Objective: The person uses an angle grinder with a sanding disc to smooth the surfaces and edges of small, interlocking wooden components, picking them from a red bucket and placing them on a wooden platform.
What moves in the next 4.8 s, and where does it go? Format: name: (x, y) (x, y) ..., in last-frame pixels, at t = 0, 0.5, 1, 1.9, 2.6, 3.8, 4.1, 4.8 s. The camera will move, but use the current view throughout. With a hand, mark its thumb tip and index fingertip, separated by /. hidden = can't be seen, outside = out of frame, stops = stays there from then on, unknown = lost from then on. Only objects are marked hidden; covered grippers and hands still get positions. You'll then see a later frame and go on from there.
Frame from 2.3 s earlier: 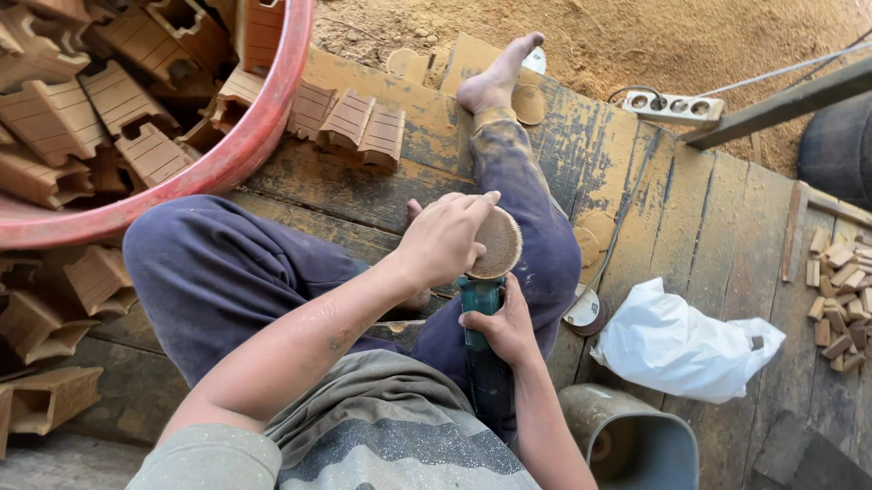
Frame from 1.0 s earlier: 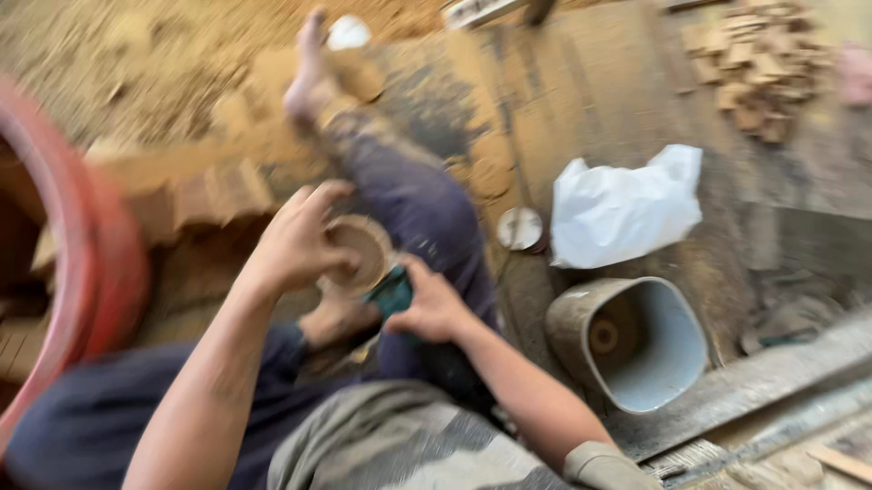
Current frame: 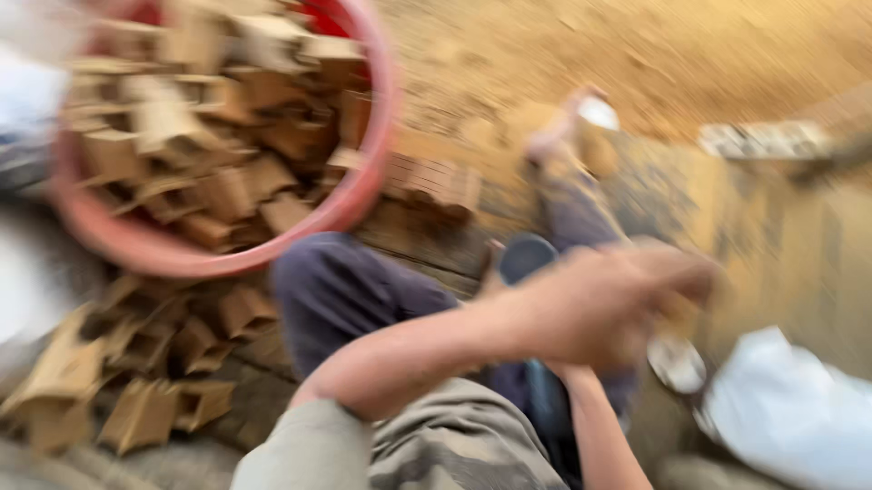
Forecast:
green angle grinder: (542, 374) (588, 402) (640, 434) (684, 406) (632, 417) (610, 411) (600, 405) (596, 375)
worn dusty sanding disc: (512, 294) (502, 304) hidden hidden hidden hidden hidden (665, 8)
maroon sanding disc with white back: (676, 363) (676, 363) (676, 363) (678, 313) (741, 326) (691, 333) (674, 329) (627, 270)
left hand: (610, 301)/(689, 276) (517, 287)/(554, 275) unknown

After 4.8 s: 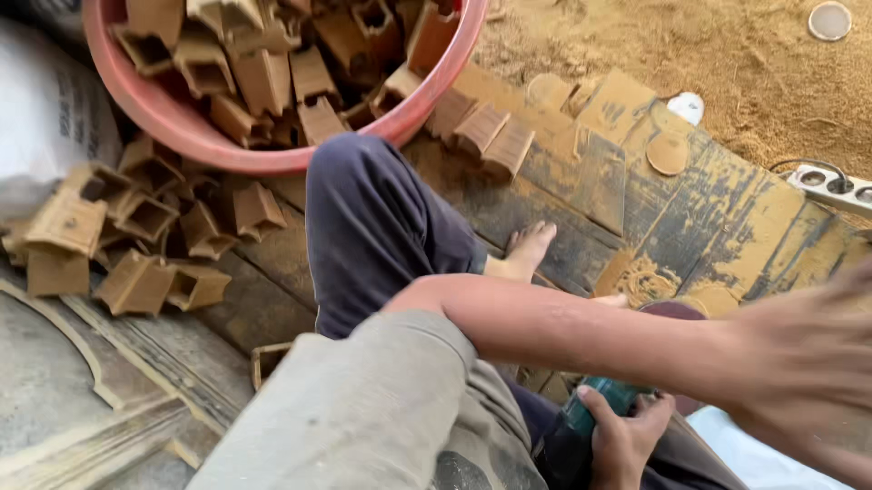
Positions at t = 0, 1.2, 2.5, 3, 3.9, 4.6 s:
green angle grinder: (597, 406) (571, 414) (607, 418) (625, 428) (579, 256) (628, 277)
maroon sanding disc with white back: (670, 316) (647, 374) (801, 370) (627, 210) (537, 127) (638, 139)
right hand: (582, 395)/(641, 380) (544, 399)/(629, 377) (605, 397)/(651, 373) (623, 427)/(634, 378) (595, 237)/(580, 218) (623, 257)/(646, 245)

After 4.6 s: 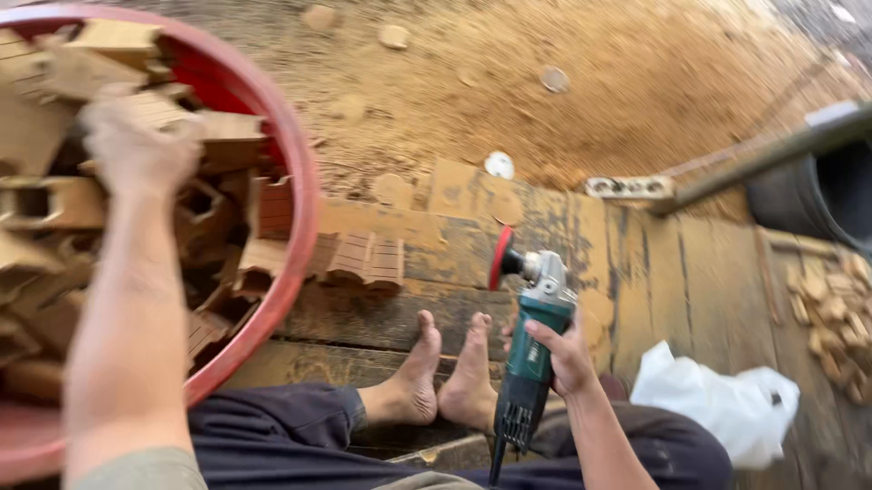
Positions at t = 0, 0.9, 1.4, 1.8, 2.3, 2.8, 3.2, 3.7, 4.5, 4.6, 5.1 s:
green angle grinder: (534, 338) (580, 404) (563, 397) (572, 391) (566, 432) (559, 433) (552, 433) (547, 426) stops
maroon sanding disc with white back: (499, 257) (523, 315) (549, 391) (528, 370) (510, 366) (503, 367) (496, 372) (491, 375) stops
hollow grooved wooden piece: (157, 116) (369, 324) (467, 321) (454, 337) (458, 343) (460, 348) (464, 347) (467, 354) stops
left hand: (204, 121)/(175, 110) (371, 368)/(350, 272) (455, 345)/(454, 322) (449, 335)/(451, 312) (460, 325)/(472, 319) (484, 319)/(484, 326) (486, 318)/(484, 327) (492, 324)/(486, 331) (495, 328)/(488, 333) stops
right hand: (524, 326)/(532, 302) (568, 389)/(602, 344) (474, 365)/(448, 348) (483, 355)/(468, 344) (542, 422)/(582, 375) (536, 422)/(574, 374) (527, 426)/(561, 376) (521, 424)/(553, 375) (519, 422)/(552, 382) stops

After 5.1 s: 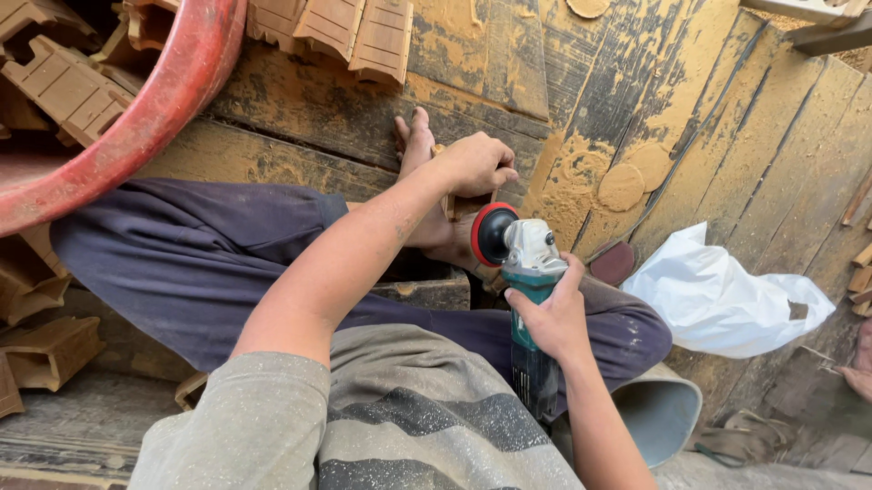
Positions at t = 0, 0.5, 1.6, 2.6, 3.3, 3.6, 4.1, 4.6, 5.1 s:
green angle grinder: (531, 305) (534, 304) (520, 312) stops
maroon sanding disc with white back: (485, 233) (489, 233) (467, 237) (469, 233) (479, 236) (462, 234) (474, 238) (461, 239) (470, 239)
hollow grooved wooden piece: (469, 196) (465, 194) (467, 179) (466, 178) stops
left hand: (512, 176)/(503, 179) (511, 180)/(501, 184) (516, 151)/(507, 159) (520, 153)/(511, 161) (520, 153)/(509, 162) (521, 158)/(512, 166) stops
right hand: (508, 293)/(560, 257) (512, 292)/(563, 257) (496, 298)/(546, 254) (495, 296)/(545, 258) (503, 297)/(552, 264) (487, 296)/(539, 257) (497, 296)/(549, 259) stops

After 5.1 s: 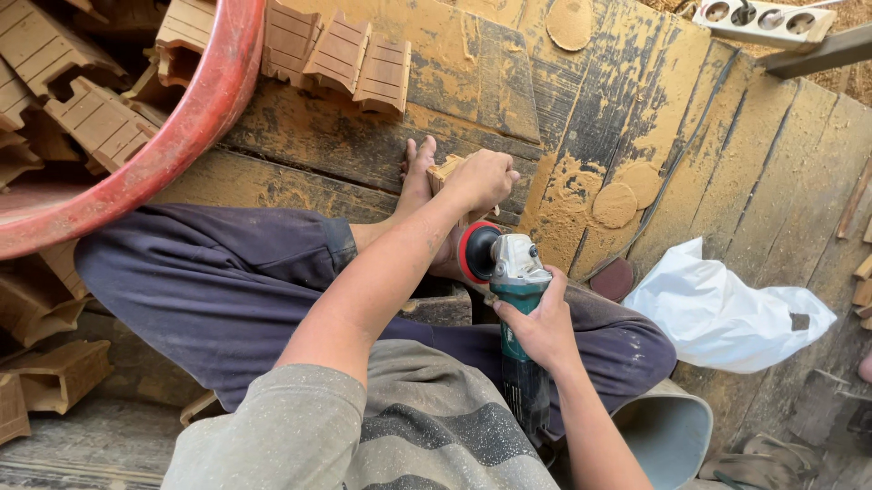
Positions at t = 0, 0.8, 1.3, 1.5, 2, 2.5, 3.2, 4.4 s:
green angle grinder: (520, 316) (549, 345) (538, 329) (534, 326) (539, 327) (525, 316) stops
maroon sanding disc with white back: (470, 250) (508, 269) (493, 251) (489, 250) (494, 253) (479, 241) stops
hollow grooved wooden piece: (462, 191) (476, 174) (458, 198) (460, 199) (457, 215) (459, 210) stops
left hand: (514, 176)/(503, 183) (466, 185)/(508, 141) (444, 192)/(437, 177) (447, 200)/(444, 178) (494, 196)/(489, 198) (496, 186)/(488, 190) (501, 184)/(493, 189) (508, 188)/(500, 194)
right hand: (495, 303)/(542, 268) (532, 330)/(581, 298) (519, 309)/(570, 275) (516, 305)/(566, 270) (515, 308)/(566, 274) (500, 299)/(553, 261) (503, 294)/(552, 261) (503, 298)/(551, 268)

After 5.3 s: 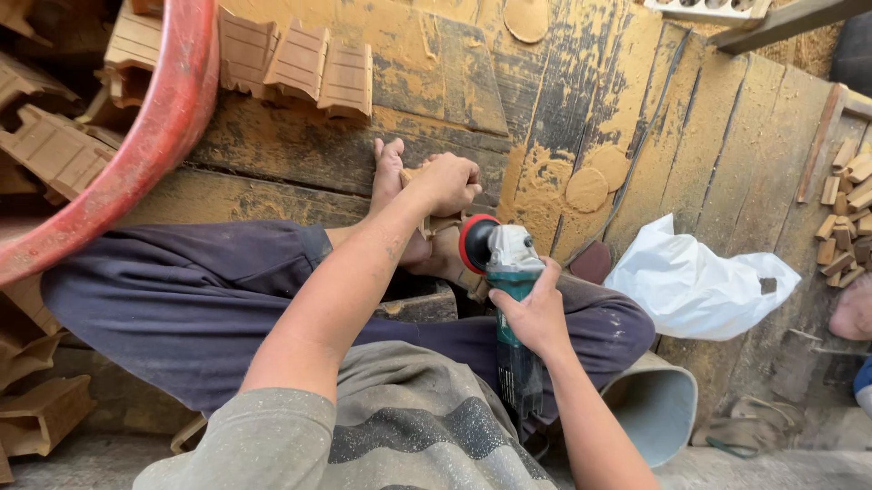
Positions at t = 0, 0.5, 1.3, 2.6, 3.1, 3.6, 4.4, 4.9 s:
green angle grinder: (514, 306) (514, 305) (521, 320) (502, 307) stops
maroon sanding disc with white back: (470, 242) (469, 240) (473, 248) (450, 243) (439, 242) (441, 243) (447, 246) (449, 247)
left hand: (480, 186)/(474, 192) (479, 186)/(474, 191) (468, 178)/(462, 187) (473, 165)/(467, 176) stops
right hand: (491, 293)/(536, 261) (495, 291)/(537, 259) (498, 303)/(548, 268) (478, 301)/(521, 261) (469, 297)/(511, 257) (469, 301)/(513, 260) stops

